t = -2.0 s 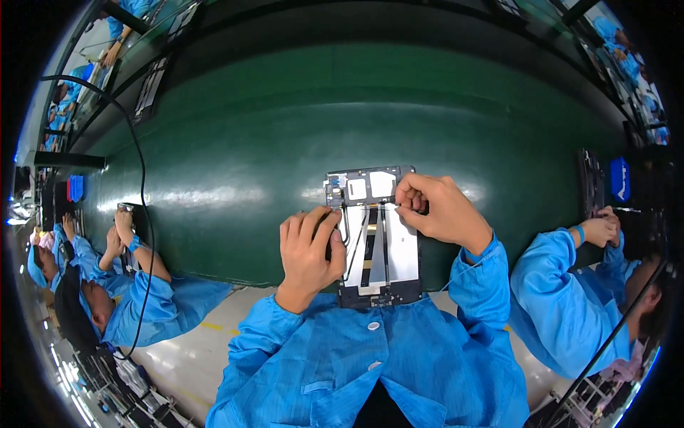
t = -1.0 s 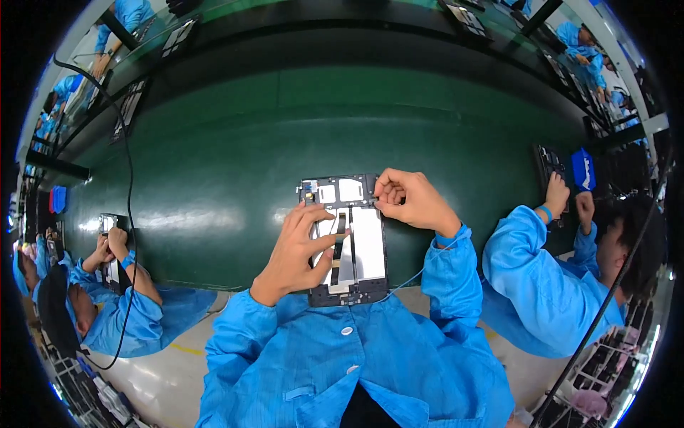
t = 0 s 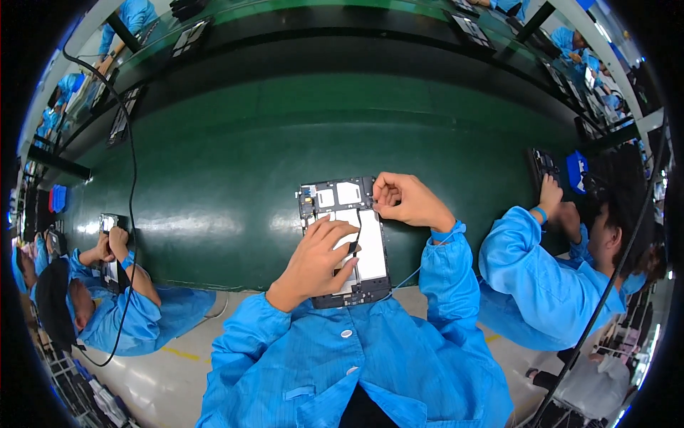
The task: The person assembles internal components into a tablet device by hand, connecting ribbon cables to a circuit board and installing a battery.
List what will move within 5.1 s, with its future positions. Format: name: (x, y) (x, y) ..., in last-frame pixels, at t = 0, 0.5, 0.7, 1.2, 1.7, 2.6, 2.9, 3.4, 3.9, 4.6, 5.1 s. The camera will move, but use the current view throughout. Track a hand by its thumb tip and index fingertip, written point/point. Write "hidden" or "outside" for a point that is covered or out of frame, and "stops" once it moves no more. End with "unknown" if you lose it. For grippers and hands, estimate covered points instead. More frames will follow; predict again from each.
left hand: (353, 263)/(356, 250) (358, 273)/(374, 260) (348, 261)/(358, 238) (355, 268)/(361, 241) (355, 258)/(361, 243) (362, 236)/(367, 218) (361, 232)/(369, 213) (363, 231)/(366, 213) (359, 236)/(365, 212) (361, 238)/(365, 211) (368, 243)/(366, 215)
right hand: (374, 210)/(378, 201) (375, 211)/(378, 201) (376, 212)/(378, 202) (376, 213)/(379, 202) (376, 213)/(379, 202) (378, 213)/(378, 199) (379, 213)/(378, 198) (380, 213)/(375, 189) (361, 191)/(367, 164) (367, 194)/(359, 143) (374, 209)/(352, 174)

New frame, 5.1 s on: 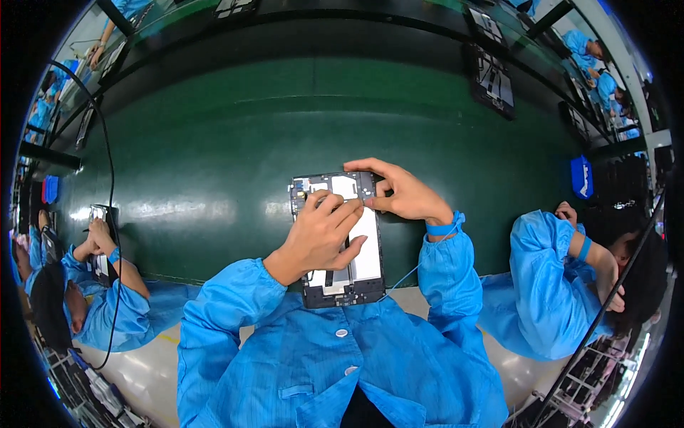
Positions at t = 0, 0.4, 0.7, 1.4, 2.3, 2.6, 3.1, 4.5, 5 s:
left hand: (361, 239)/(359, 210) (363, 238)/(361, 210) (364, 236)/(361, 209) (350, 225)/(354, 207) (296, 281)/(309, 268) (295, 280)/(304, 267) (289, 260)/(297, 247) (284, 259)/(298, 241) (283, 262)/(298, 245)
right hand: (368, 204)/(347, 166) (371, 202)/(346, 175) (367, 204)/(348, 172) (370, 203)/(355, 176) (326, 258)/(322, 249) (315, 245)/(315, 242) (316, 220)/(313, 218) (317, 211)/(317, 210) (315, 211)/(317, 208)

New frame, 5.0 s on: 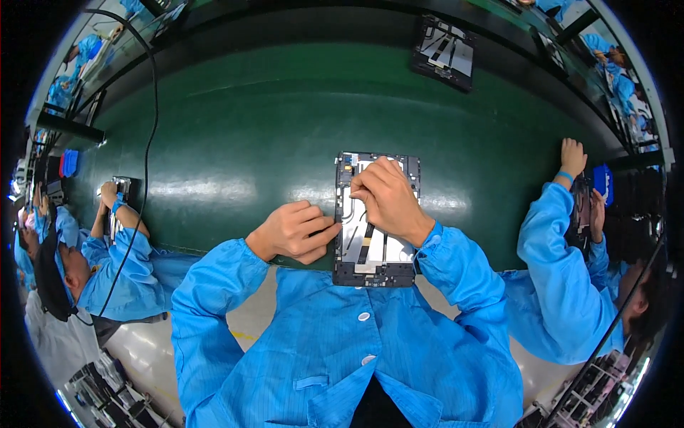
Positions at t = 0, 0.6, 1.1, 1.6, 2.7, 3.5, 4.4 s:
left hand: (319, 241)/(337, 225) (321, 237)/(336, 221) (323, 237)/(337, 222) (326, 236)/(338, 223) (327, 227)/(336, 214) (325, 216)/(340, 200) (329, 199)/(343, 188)

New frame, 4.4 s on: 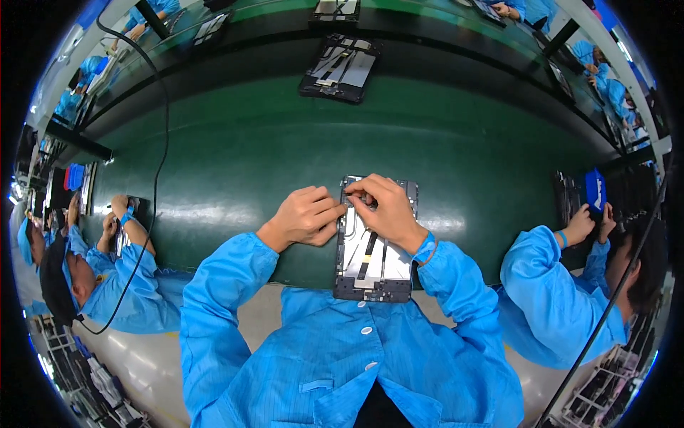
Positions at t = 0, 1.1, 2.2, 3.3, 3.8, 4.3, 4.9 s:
open tablet chassis with ribbon cables: (376, 239) (357, 232) (420, 107) (416, 59) stops
open tablet chassis with ribbon cables: (341, 70) (341, 70) (341, 70) (297, 56) (307, 147) (391, 228) (405, 247)
left hand: (331, 222)/(343, 211) (336, 223)/(347, 209) (406, 153)/(410, 132) (278, 73)/(269, 63) (279, 176)/(280, 174) (365, 298)/(375, 278) (352, 218)/(367, 180)
right hand: (351, 201)/(349, 192) (357, 198)/(357, 183) (467, 150)/(465, 144) (435, 154)/(430, 150) (428, 155)/(424, 154) (397, 171)/(389, 159) (391, 198)/(393, 187)

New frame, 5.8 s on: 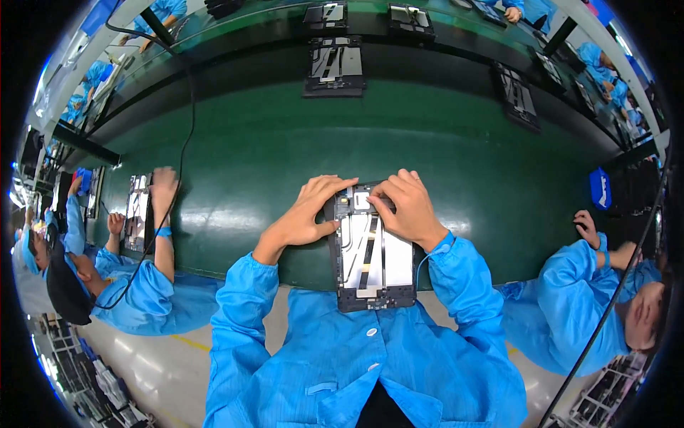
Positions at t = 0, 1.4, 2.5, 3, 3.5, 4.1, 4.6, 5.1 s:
left hand: (333, 228)/(355, 182) (335, 221)/(348, 199) (341, 235)/(345, 221) (338, 236)/(343, 221) (342, 231)/(345, 218) (342, 229)/(347, 216) (367, 246)/(391, 239) (354, 244)/(365, 239)
right hand: (372, 201)/(379, 198) (382, 224)/(386, 220) (379, 225)/(381, 220) (380, 225)/(383, 221) (390, 214)/(397, 212) (398, 213)/(405, 211) (410, 216)/(411, 212) (412, 220)/(417, 216)

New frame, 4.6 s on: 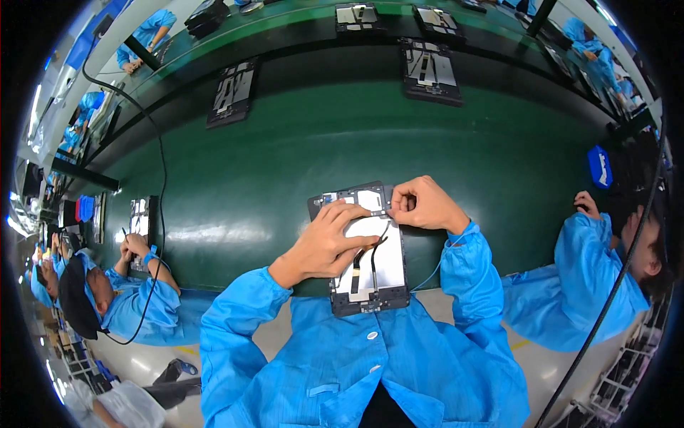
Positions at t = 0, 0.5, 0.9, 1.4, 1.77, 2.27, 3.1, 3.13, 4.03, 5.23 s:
left hand: (354, 250)/(377, 241) (341, 249)/(351, 244) (364, 242)/(377, 229) (378, 243)/(385, 222) (377, 245)/(385, 223) (375, 243)/(385, 224) (379, 243)/(383, 220) (378, 244)/(383, 221) (374, 237)/(386, 222) (373, 237)/(385, 223)
right hand: (395, 217)/(396, 212) (398, 221)/(402, 216) (398, 221)/(404, 215) (397, 222)/(405, 216) (397, 222)/(402, 217) (396, 223)/(405, 218) (391, 214)/(396, 212) (389, 212)/(395, 210) (385, 205)/(382, 192) (389, 216)/(382, 192)

